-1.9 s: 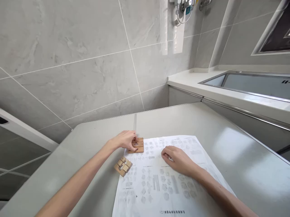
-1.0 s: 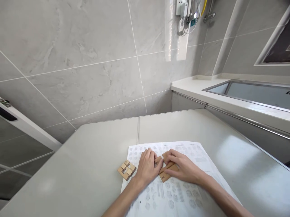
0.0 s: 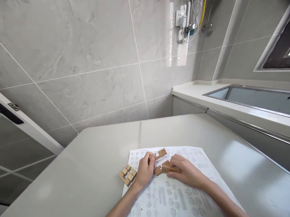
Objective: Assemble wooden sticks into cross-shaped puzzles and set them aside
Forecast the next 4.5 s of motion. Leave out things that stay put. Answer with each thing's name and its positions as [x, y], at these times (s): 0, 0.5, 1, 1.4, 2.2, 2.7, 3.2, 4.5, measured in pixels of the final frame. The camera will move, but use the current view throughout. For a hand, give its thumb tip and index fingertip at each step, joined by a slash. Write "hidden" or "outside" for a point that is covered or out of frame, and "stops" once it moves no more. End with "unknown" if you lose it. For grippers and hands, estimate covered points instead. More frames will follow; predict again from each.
flat brown notched wooden slat: [159, 155] [164, 156] [164, 157] stops
flat brown slotted wooden slat: [172, 169] [170, 151] [169, 150] [169, 151] [169, 152] [168, 152] [168, 153] [165, 156]
left hand: [156, 154]/[156, 162] [159, 156]/[161, 163] [160, 158]/[162, 163] [160, 158]/[162, 163] [161, 158]/[163, 163] [161, 158]/[164, 161] [161, 158]/[165, 161] [163, 161]/[167, 164]
right hand: [168, 172]/[175, 174] [171, 157]/[165, 151] [172, 160]/[167, 145] [173, 160]/[167, 145] [172, 163]/[166, 146] [172, 164]/[166, 146] [171, 163]/[165, 147] [170, 165]/[162, 150]

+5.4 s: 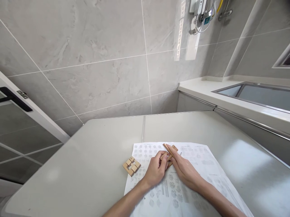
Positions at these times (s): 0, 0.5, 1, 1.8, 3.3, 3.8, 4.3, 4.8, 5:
flat brown notched wooden slat: [169, 153] [169, 153] [169, 154] [161, 146] [167, 152] [167, 152] stops
flat brown notched wooden slat: [169, 164] [169, 164] [169, 164] [167, 164] [183, 140] [175, 145] [172, 149] [172, 151] [171, 153]
flat brown slotted wooden slat: [169, 151] [169, 151] [169, 151] [161, 146] [170, 150] [170, 151] [170, 153] [170, 156] [170, 155]
left hand: [168, 155]/[172, 159] [168, 155]/[172, 159] [168, 155]/[172, 158] [159, 146]/[161, 152] [166, 153]/[168, 155] [166, 153]/[169, 155] [167, 155]/[170, 156] [167, 156]/[171, 157] [167, 155]/[169, 158]
right hand: [172, 160]/[165, 145] [173, 160]/[166, 145] [173, 160]/[166, 146] [170, 163]/[167, 158] [185, 142]/[188, 149] [180, 147]/[180, 153] [176, 150]/[174, 146] [175, 153]/[180, 154] [173, 154]/[180, 157]

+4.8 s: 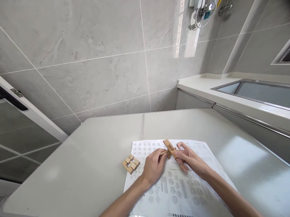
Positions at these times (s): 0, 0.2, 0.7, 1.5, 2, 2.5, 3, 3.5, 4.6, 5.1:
flat brown notched wooden slat: [165, 152] [164, 152] [165, 152] [165, 152] [168, 150] [192, 137] [196, 138] stops
flat brown notched wooden slat: [171, 149] [170, 150] [170, 152] [169, 153] [168, 152] [192, 135] [196, 138] stops
flat brown slotted wooden slat: [169, 153] [169, 153] [170, 150] [170, 151] [169, 149] [192, 137] [195, 138] stops
pale notched wooden stick: [127, 167] [127, 167] [127, 167] [127, 167] [127, 167] [127, 167] [127, 167] [127, 167] [140, 161] [159, 161]
pale notched wooden stick: [131, 163] [131, 163] [131, 163] [131, 163] [131, 163] [131, 163] [131, 163] [131, 163] [144, 159] [164, 159]
pale notched wooden stick: [134, 160] [134, 160] [134, 160] [134, 160] [134, 160] [134, 160] [134, 160] [134, 160] [146, 156] [166, 159]
left hand: [166, 153]/[170, 155] [165, 153]/[168, 156] [166, 153]/[168, 157] [166, 157]/[168, 144] [167, 160]/[164, 141] [168, 164]/[168, 147] [168, 164]/[171, 151] [166, 161]/[171, 160] [146, 162]/[142, 148] [167, 170]/[165, 150]
right hand: [174, 150]/[179, 151] [172, 151]/[179, 154] [172, 154]/[181, 157] [171, 155]/[175, 167] [170, 154]/[173, 164] [190, 138]/[195, 143] [187, 138]/[191, 144] [176, 144]/[180, 151] [173, 148]/[175, 153] [172, 148]/[174, 154]

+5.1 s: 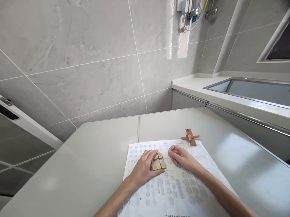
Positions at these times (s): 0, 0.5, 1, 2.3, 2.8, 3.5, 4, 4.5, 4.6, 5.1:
pale notched wooden stick: [154, 163] [151, 161] [152, 157] [156, 161] [159, 166] [160, 167] [160, 167] [160, 167] [160, 167] [155, 160]
pale notched wooden stick: [158, 162] [155, 163] [153, 169] stops
pale notched wooden stick: [162, 161] [162, 161] [164, 161] [162, 158] [158, 161] [158, 162] [158, 163] [158, 163] [158, 163] [155, 156]
left hand: [164, 173]/[161, 152] [159, 173]/[153, 153] [159, 168]/[153, 148] [165, 172]/[157, 153] [168, 178]/[161, 157] [168, 180]/[162, 159] [168, 180]/[162, 160] [168, 180]/[161, 159] [168, 180]/[162, 159] [164, 170]/[155, 153]
right hand: [167, 150]/[170, 156] [164, 170]/[159, 154] [165, 170]/[163, 156] [164, 157]/[163, 158] [163, 159]/[166, 164] [163, 160]/[168, 166] [163, 159]/[170, 167] [163, 160]/[168, 167] [163, 160]/[168, 167] [163, 158]/[164, 162]

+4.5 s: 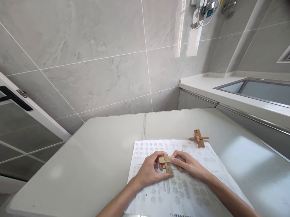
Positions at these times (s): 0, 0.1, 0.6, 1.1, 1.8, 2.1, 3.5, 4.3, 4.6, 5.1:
pale notched wooden stick: [168, 164] [168, 164] [163, 157] [156, 150] [163, 157] [166, 163] [167, 163] [169, 168] [169, 168] [179, 143]
pale notched wooden stick: [164, 166] [164, 166] [163, 164] [163, 163] [169, 158] [168, 160] [167, 161] [170, 168] [170, 168] [180, 144]
pale notched wooden stick: [165, 160] [165, 160] [162, 153] [155, 147] [162, 153] [165, 158] [164, 161] [167, 167] [167, 167] [178, 142]
left hand: [175, 177]/[168, 157] [175, 178]/[168, 157] [170, 168]/[162, 150] [162, 154]/[155, 145] [170, 168]/[162, 149] [174, 177]/[168, 153] [174, 179]/[167, 154] [175, 183]/[170, 158] [176, 183]/[170, 158] [165, 161]/[163, 148]
right hand: [170, 157]/[175, 165] [170, 157]/[175, 165] [170, 156]/[170, 160] [168, 169]/[162, 164] [172, 155]/[171, 156] [171, 160]/[172, 157] [170, 158]/[177, 170] [171, 160]/[180, 174] [171, 159]/[180, 174] [180, 143]/[184, 151]

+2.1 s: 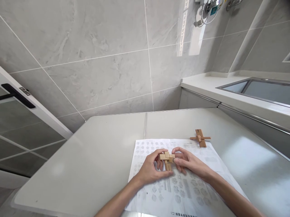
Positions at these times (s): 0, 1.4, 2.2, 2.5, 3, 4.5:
pale notched wooden stick: [168, 162] [168, 162] [170, 167] [170, 167] [181, 142] [189, 141]
pale notched wooden stick: [170, 159] [168, 160] [172, 167] [172, 167] [182, 144] [190, 143]
pale notched wooden stick: [166, 157] [165, 160] [168, 166] [168, 166] [179, 141] [187, 140]
left hand: [175, 176]/[169, 152] [175, 178]/[168, 153] [176, 182]/[171, 157] [177, 182]/[171, 157] [166, 160]/[164, 147] [169, 164]/[171, 165]
right hand: [173, 159]/[173, 156] [171, 157]/[178, 169] [172, 159]/[182, 173] [172, 158]/[181, 173] [182, 142]/[185, 150] [178, 146]/[179, 149]

